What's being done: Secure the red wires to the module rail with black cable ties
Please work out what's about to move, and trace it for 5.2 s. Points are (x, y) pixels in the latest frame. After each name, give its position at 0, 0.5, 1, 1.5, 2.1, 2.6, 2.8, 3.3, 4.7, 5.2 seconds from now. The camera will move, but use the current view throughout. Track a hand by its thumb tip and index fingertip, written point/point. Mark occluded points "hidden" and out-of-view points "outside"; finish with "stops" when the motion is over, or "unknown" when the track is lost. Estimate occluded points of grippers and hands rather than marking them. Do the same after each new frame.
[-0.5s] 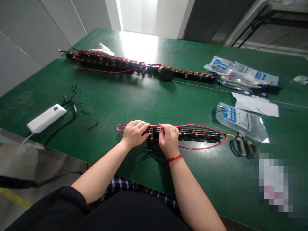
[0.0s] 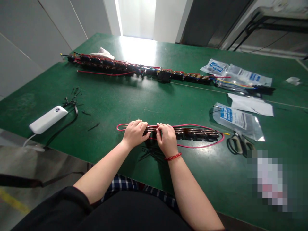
left hand: (149, 132)/(147, 125) (150, 124)/(148, 124) (152, 126)/(150, 124) (151, 126)/(155, 119) (151, 126)/(155, 123) (151, 127)/(155, 126) stops

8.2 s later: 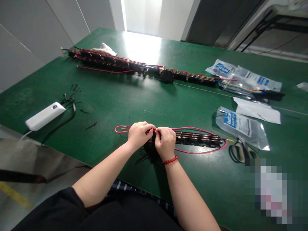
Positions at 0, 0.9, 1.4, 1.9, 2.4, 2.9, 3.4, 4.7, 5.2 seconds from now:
left hand: (152, 129)/(154, 130) (153, 130)/(154, 132) (152, 129)/(154, 130) (151, 128)/(153, 127) (151, 127)/(153, 127) (152, 125)/(153, 126) stops
right hand: (157, 132)/(156, 132) (158, 132)/(156, 132) (156, 132)/(154, 132) (156, 132)/(155, 129) (154, 133)/(154, 128) stops

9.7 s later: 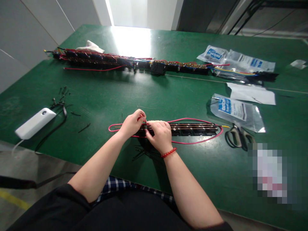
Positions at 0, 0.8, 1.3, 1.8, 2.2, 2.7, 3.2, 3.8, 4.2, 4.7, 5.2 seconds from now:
black cable tie: (146, 121) (146, 120) (146, 121) (146, 121) (146, 121) (146, 120) (147, 120) (147, 122) (146, 121) (145, 121) (136, 119)
left hand: (144, 117)/(145, 118) (145, 116)/(146, 117) (146, 119)/(146, 120) (145, 118)/(146, 119) (145, 118)/(146, 119) (146, 119)/(146, 115) (145, 120)/(147, 120) (146, 119)/(146, 118) (144, 118)/(146, 118) (146, 120)/(148, 113) (144, 128)/(147, 121)

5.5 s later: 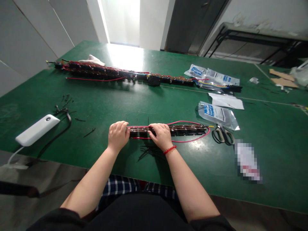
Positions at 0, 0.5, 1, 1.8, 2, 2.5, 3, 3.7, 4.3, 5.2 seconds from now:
short black module rail with red wires: (163, 132) (163, 131) (161, 130) (160, 129) (160, 129) (160, 129) (159, 129) stops
left hand: (129, 129)/(129, 124) (125, 127)/(127, 126) (126, 127)/(127, 126) (121, 124)/(120, 123) (127, 127)/(126, 124) (137, 134)/(135, 124) (136, 133)/(134, 123) (134, 131)/(133, 121) (134, 131)/(133, 121) (143, 130)/(142, 120)
right hand: (149, 131)/(149, 127) (149, 131)/(149, 127) (164, 137)/(164, 127) (169, 137)/(168, 134) (168, 136)/(168, 134) (168, 136)/(168, 133) (169, 136)/(167, 133) (172, 132)/(173, 125) (166, 131)/(171, 125) (164, 131)/(170, 125)

